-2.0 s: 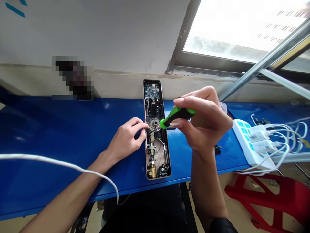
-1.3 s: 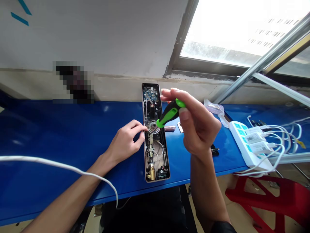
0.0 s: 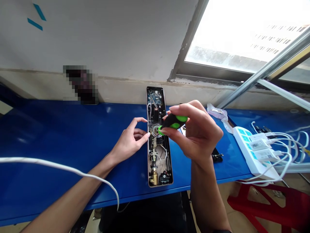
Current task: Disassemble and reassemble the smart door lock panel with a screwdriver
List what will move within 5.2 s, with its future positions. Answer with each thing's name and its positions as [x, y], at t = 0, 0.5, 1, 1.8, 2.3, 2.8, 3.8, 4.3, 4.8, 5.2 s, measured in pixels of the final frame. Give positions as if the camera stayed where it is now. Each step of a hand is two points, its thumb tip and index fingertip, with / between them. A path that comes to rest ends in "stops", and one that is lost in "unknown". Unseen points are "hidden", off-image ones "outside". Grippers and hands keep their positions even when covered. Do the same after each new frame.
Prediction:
green and black screwdriver: [169, 124] [160, 125] [194, 118] [179, 127] [174, 134] [174, 137] stops
square brass plate: [184, 130] [184, 130] [184, 130] [184, 130] [184, 130] [184, 130] [184, 130] [195, 128] [193, 127] [196, 123]
left hand: [150, 136]/[147, 123] [151, 135]/[147, 122] [151, 134]/[149, 121] [157, 133]/[161, 126] [159, 132]/[162, 124] [153, 127]/[153, 113] [151, 130]/[152, 119] [168, 132]/[173, 131] [177, 134]/[180, 134] [162, 128]/[170, 122]
right hand: [164, 129]/[174, 108] [157, 134]/[158, 113] [181, 126]/[220, 97] [177, 128]/[180, 126] [173, 134]/[174, 131] [169, 133]/[174, 133] [177, 115]/[177, 116] [182, 126]/[182, 123] [180, 125]/[179, 121] [184, 123]/[184, 118]

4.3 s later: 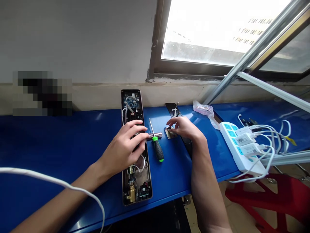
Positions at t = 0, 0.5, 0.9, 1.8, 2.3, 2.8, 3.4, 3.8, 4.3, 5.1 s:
square brass plate: [170, 133] [168, 131] [163, 130] [133, 144] stops
white wrapped connector cable: [175, 112] [175, 112] [175, 112] [175, 112] [175, 112] [177, 119] [178, 133] [170, 128] [173, 121] [174, 121]
left hand: [143, 140]/[150, 138] [155, 141]/[160, 140] [136, 136]/[144, 129] [125, 139]/[132, 128] [126, 139]/[131, 125] [162, 133]/[164, 132] [162, 124]/[164, 118] [141, 103]/[143, 100] [139, 108]/[141, 108] [130, 108]/[132, 105]
right hand: [166, 128]/[167, 125] [164, 128]/[163, 123] [163, 126]/[163, 121] [134, 140]/[130, 136] [135, 140]/[131, 135] [167, 117]/[169, 116] [174, 113]/[174, 112] [151, 97]/[150, 98] [133, 110]/[133, 107] [139, 103]/[137, 104]

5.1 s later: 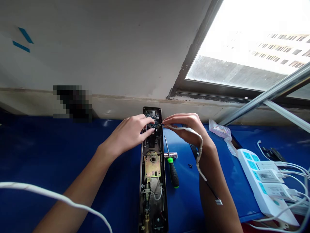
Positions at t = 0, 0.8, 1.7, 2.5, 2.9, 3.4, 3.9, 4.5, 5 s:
white wrapped connector cable: [200, 152] [189, 151] [181, 152] [183, 150] [180, 149] [183, 149] [176, 158] [188, 162] [190, 161]
left hand: [153, 129]/[154, 124] [156, 132]/[155, 126] [158, 134]/[157, 125] [158, 137]/[158, 122] [158, 137]/[159, 121] [158, 136]/[159, 119] [169, 148]/[188, 136] [190, 159]/[195, 159] [195, 162]/[186, 161]
right hand: [165, 127]/[162, 127] [161, 125]/[159, 125] [164, 127]/[161, 131] [161, 126]/[162, 124] [160, 126]/[162, 125] [160, 126]/[161, 126] [181, 135]/[180, 132] [198, 148]/[203, 145] [196, 145]/[199, 143]

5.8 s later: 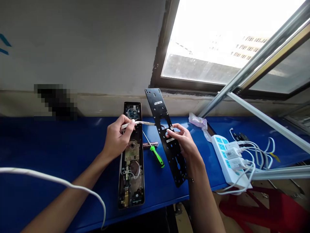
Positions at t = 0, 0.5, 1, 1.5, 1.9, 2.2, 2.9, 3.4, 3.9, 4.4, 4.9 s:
white wrapped connector cable: [139, 123] [138, 131] [149, 148] [147, 167] stops
long black lock back plate: [167, 137] [140, 140] [128, 139] [131, 147] [128, 150] [129, 150] [131, 153] stops
left hand: [134, 122]/[131, 129] [114, 118]/[120, 124] [129, 125]/[125, 132] [123, 122]/[122, 132] [127, 122]/[122, 133] [130, 125]/[124, 134] [129, 128]/[120, 132] [130, 127]/[131, 130] [130, 125]/[127, 132] [130, 125]/[124, 127] [144, 145]/[146, 144]
right hand: [167, 130]/[171, 129] [143, 138]/[148, 135] [131, 140]/[138, 136] [132, 137]/[140, 136] [132, 140]/[126, 138] [134, 137]/[131, 137] [135, 137]/[132, 137] [137, 136]/[134, 137] [135, 134]/[131, 134] [137, 143]/[136, 134] [150, 154]/[151, 149]

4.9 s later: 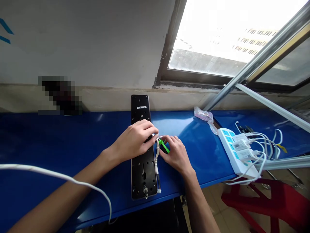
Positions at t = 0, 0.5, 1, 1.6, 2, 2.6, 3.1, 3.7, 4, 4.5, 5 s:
green and black screwdriver: [163, 144] [195, 132] [222, 135] [214, 136] [216, 136] [220, 116] [158, 84] [146, 84] [154, 82] [158, 76] [155, 73]
small black screw: hidden hidden hidden [183, 145] [184, 146] hidden hidden hidden hidden hidden [146, 103]
left hand: [157, 136]/[157, 136] [169, 150]/[170, 147] [172, 147]/[177, 144] [174, 149]/[180, 146] [174, 149]/[178, 145] [173, 140]/[168, 142] [147, 132]/[138, 137] [146, 132]/[137, 136] [149, 129]/[144, 130] [146, 123]/[145, 110] [144, 122]/[144, 108]
right hand: [160, 147]/[160, 142] [191, 129]/[196, 126] [228, 128]/[230, 130] [214, 126]/[219, 126] [215, 126]/[220, 127] [216, 102]/[228, 100] [155, 84]/[168, 71] [147, 104]/[155, 64] [155, 103]/[169, 57] [157, 94]/[169, 61] [156, 92]/[162, 62]

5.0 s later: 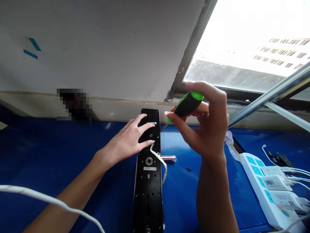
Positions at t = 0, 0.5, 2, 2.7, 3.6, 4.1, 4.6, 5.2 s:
green and black screwdriver: [180, 110] [177, 113] [175, 117] [175, 117] [173, 118] [174, 121] [175, 122] [173, 120]
small black screw: [160, 132] [160, 135] [158, 137] [158, 138] stops
left hand: [153, 141]/[155, 124] [153, 140]/[156, 126] [153, 142]/[157, 127] [156, 144]/[158, 131] stops
right hand: [173, 116]/[186, 87] [170, 118]/[176, 93] [182, 115]/[185, 94] [187, 111]/[181, 92] [183, 115]/[181, 94] [176, 120]/[180, 100] [178, 120]/[180, 102] [186, 113]/[174, 97]

